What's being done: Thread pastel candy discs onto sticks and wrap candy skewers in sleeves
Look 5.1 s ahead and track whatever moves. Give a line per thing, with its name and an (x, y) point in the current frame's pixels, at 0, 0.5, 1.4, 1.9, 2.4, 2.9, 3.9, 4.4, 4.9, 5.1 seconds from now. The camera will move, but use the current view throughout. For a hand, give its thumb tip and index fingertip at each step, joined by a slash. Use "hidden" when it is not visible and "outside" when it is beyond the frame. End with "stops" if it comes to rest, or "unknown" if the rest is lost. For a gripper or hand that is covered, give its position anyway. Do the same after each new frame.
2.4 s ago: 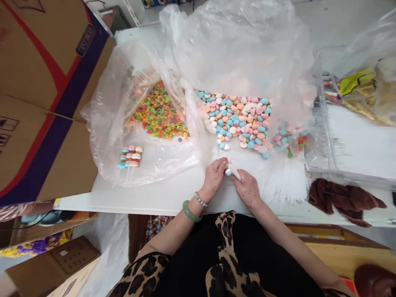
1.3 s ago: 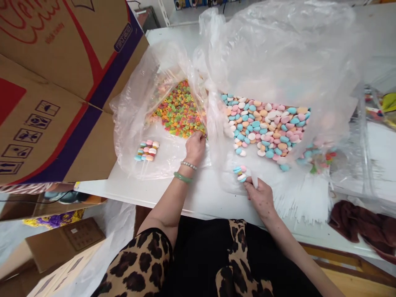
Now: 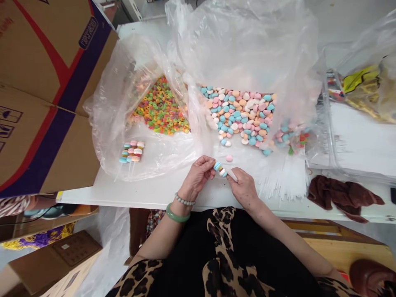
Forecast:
candy skewer: (220, 169) (231, 167) (246, 160) (246, 159) (245, 159) (245, 159) (230, 168) (230, 169) (223, 169) (227, 168)
small bunch of white sticks: (232, 174) (246, 170) (262, 162) (262, 162) (260, 161) (261, 161) (243, 174) (243, 175) (225, 168) (234, 171)
reddish gummy ring: (215, 164) (227, 162) (242, 153) (243, 152) (241, 152) (241, 151) (224, 163) (224, 164) hidden hidden
blue and white candy disc: hidden hidden hidden (219, 146) (224, 157) (220, 153) (218, 154) (220, 158) (223, 163) (225, 165)
left hand: (215, 161)/(213, 163) (229, 159)/(226, 163) (230, 152)/(233, 151) (220, 148)/(221, 145) (221, 158)/(226, 152) (217, 153)/(217, 151) (218, 149)/(219, 148) (219, 153)/(222, 153) (222, 159)/(224, 160) (223, 157)/(223, 159)
right hand: (229, 174)/(225, 177) (235, 171)/(236, 175) (248, 166)/(250, 168) (248, 167)/(250, 168) (248, 166)/(250, 168) (247, 166)/(249, 167) (237, 174)/(236, 178) (236, 175)/(234, 179) (228, 176)/(225, 178) (232, 174)/(231, 177)

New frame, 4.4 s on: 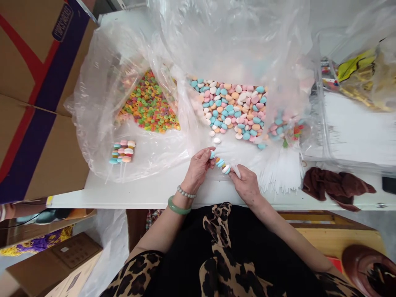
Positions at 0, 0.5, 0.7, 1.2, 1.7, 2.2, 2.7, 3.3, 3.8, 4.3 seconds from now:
candy skewer: (223, 166) (216, 166) (219, 164) (223, 164) (213, 165) (178, 166) (149, 164) (134, 150) (135, 153) (135, 153)
small bunch of white sticks: (236, 171) (219, 164) (229, 166) (231, 165) (231, 171) (194, 166) (157, 167) (167, 168) (182, 183) (231, 176)
blue and white candy disc: (212, 154) (217, 159) (218, 161) (222, 161) (208, 159) (170, 164) hidden hidden hidden hidden
left hand: (211, 150)/(215, 149) (216, 156)/(218, 156) (216, 154)/(217, 155) (222, 156)/(223, 160) (209, 156)/(212, 157) (160, 160)/(167, 156) (131, 157)/(137, 149) (131, 169)/(135, 171) (160, 178)/(164, 179) (209, 165)/(206, 171)
right hand: (230, 171)/(228, 176) (223, 172)/(219, 174) (226, 170)/(225, 173) (228, 168)/(229, 173) (223, 176)/(225, 178) (183, 175)/(186, 174) (148, 174)/(153, 174) (160, 179)/(164, 181) (174, 194)/(178, 195) (219, 179)/(219, 183)

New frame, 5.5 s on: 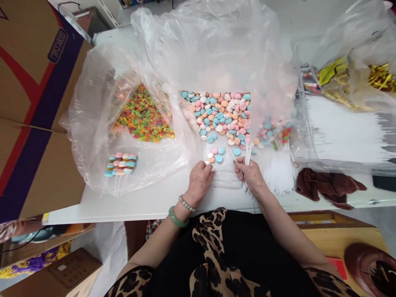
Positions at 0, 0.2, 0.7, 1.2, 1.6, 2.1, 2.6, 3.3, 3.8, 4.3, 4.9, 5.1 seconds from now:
candy skewer: (234, 157) (234, 158) (236, 161) (236, 162) (234, 164) (213, 166) (214, 166) (218, 161) stops
small bunch of white sticks: (248, 155) (249, 155) (249, 155) (249, 156) (247, 159) (227, 172) (225, 172) (228, 163) stops
blue and white candy disc: (218, 158) (218, 158) hidden hidden hidden (205, 158) (207, 157) (218, 161) stops
left hand: (212, 171)/(211, 172) (207, 173)/(208, 173) (222, 160)/(224, 159) (224, 163)/(226, 161) (219, 161)/(224, 156) (205, 153)/(206, 153) (206, 154)/(208, 153) (212, 161)/(213, 157) (173, 136)/(174, 134) (174, 159)/(176, 156) (172, 161)/(174, 158) (173, 160)/(176, 161)
right hand: (235, 163)/(236, 162) (236, 163)/(236, 163) (236, 163)/(236, 162) (236, 164)/(236, 163) (235, 166)/(234, 165) (221, 174)/(217, 175) (221, 174)/(218, 176) (221, 165)/(221, 168) (220, 168)/(221, 170) stops

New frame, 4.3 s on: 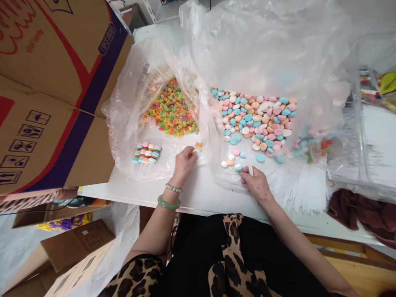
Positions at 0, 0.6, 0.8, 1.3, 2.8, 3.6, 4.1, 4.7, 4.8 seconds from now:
candy skewer: (238, 167) (239, 168) (239, 168) (234, 170) (231, 174) (251, 164) (262, 163) stops
small bunch of white sticks: (251, 170) (251, 170) (250, 169) (248, 172) (241, 178) (269, 167) (280, 167) stops
blue and white candy disc: (238, 167) (239, 168) (239, 168) (234, 170) (231, 175) (252, 166) (262, 166) stops
yellow gummy ring: (195, 152) (194, 153) hidden hidden (229, 171) (249, 162) (260, 160) stops
left hand: (194, 156)/(197, 154) (193, 158)/(195, 155) (194, 157)/(197, 158) (195, 159)/(194, 161) (231, 169)/(231, 170) (224, 165)/(224, 162) (231, 155)/(231, 152) (229, 140)/(230, 138) (228, 140)/(229, 137)
right hand: (241, 173)/(243, 175) (241, 173)/(242, 174) (240, 173)/(242, 174) (237, 176)/(238, 179) (234, 179)/(234, 185) (253, 171)/(255, 174) (262, 171)/(264, 173) stops

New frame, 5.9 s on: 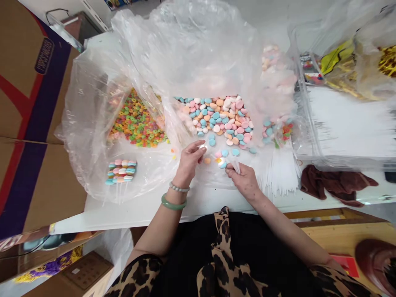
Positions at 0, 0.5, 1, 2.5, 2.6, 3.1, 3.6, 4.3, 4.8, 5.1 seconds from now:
candy skewer: (222, 163) (215, 170) (213, 170) (214, 164) (213, 165) (209, 168) (204, 177) (204, 174) (207, 173) (220, 170)
small bunch of white sticks: (236, 167) (227, 173) (220, 173) (229, 166) (230, 166) (226, 168) (218, 180) (218, 175) (221, 173) (238, 172)
blue and white candy disc: (223, 163) (216, 171) hidden (216, 166) (216, 167) (212, 171) (208, 179) (209, 175) (211, 174) (223, 173)
yellow gummy ring: (219, 160) (212, 167) hidden (214, 164) (214, 164) (209, 168) (204, 177) (205, 174) (209, 173) (221, 171)
white candy disc: (202, 147) (200, 161) (206, 164) (209, 160) (209, 162) (205, 165) (200, 175) (200, 172) (205, 171) (218, 168)
orange gummy ring: hidden hidden hidden hidden hidden (174, 152) (188, 168) (194, 169) (200, 170) (214, 165)
left hand: (206, 149)/(206, 143) (200, 159)/(203, 156) (205, 162)/(210, 160) (174, 150)/(178, 152) (176, 151)/(180, 155) (175, 155)/(176, 157) (187, 168)/(189, 169) (194, 169)/(196, 168) (201, 169)/(199, 172) (208, 165)/(209, 167)
right hand: (228, 170)/(228, 172) (221, 176)/(220, 180) (222, 175)/(222, 182) (217, 170)/(221, 171) (217, 171)/(221, 172) (215, 176)/(217, 177) (213, 182)/(215, 188) (213, 179)/(215, 184) (214, 179)/(216, 183) (224, 175)/(227, 178)

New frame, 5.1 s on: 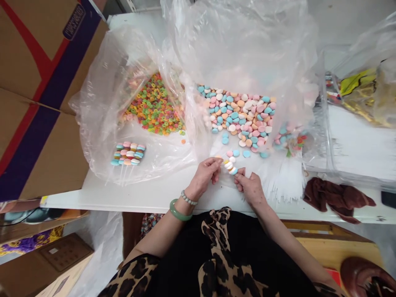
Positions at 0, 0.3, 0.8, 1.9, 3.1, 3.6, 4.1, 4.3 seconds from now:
candy skewer: (230, 167) (247, 161) (249, 160) (231, 164) (217, 169) (195, 167) (153, 161) (146, 164)
small bunch of white sticks: (248, 172) (267, 166) (267, 165) (245, 171) (230, 172) (212, 173) (169, 165) (156, 171)
blue and white candy disc: (233, 171) (250, 165) (251, 164) (235, 169) (220, 171) (199, 173) (157, 165) (148, 168)
yellow gummy ring: (231, 168) (248, 163) (249, 160) (232, 165) hidden hidden hidden hidden
white candy disc: (228, 165) (247, 159) (248, 156) (228, 162) (215, 167) (194, 167) (152, 161) hidden
orange gummy ring: (225, 162) (245, 154) (246, 153) (224, 158) hidden hidden hidden hidden
right hand: (234, 173)/(235, 176) (250, 168)/(252, 171) (252, 167)/(253, 170) (240, 173)/(240, 179) (223, 174)/(224, 179) (202, 181)/(204, 183) (159, 174)/(161, 173) (151, 184)/(152, 180)

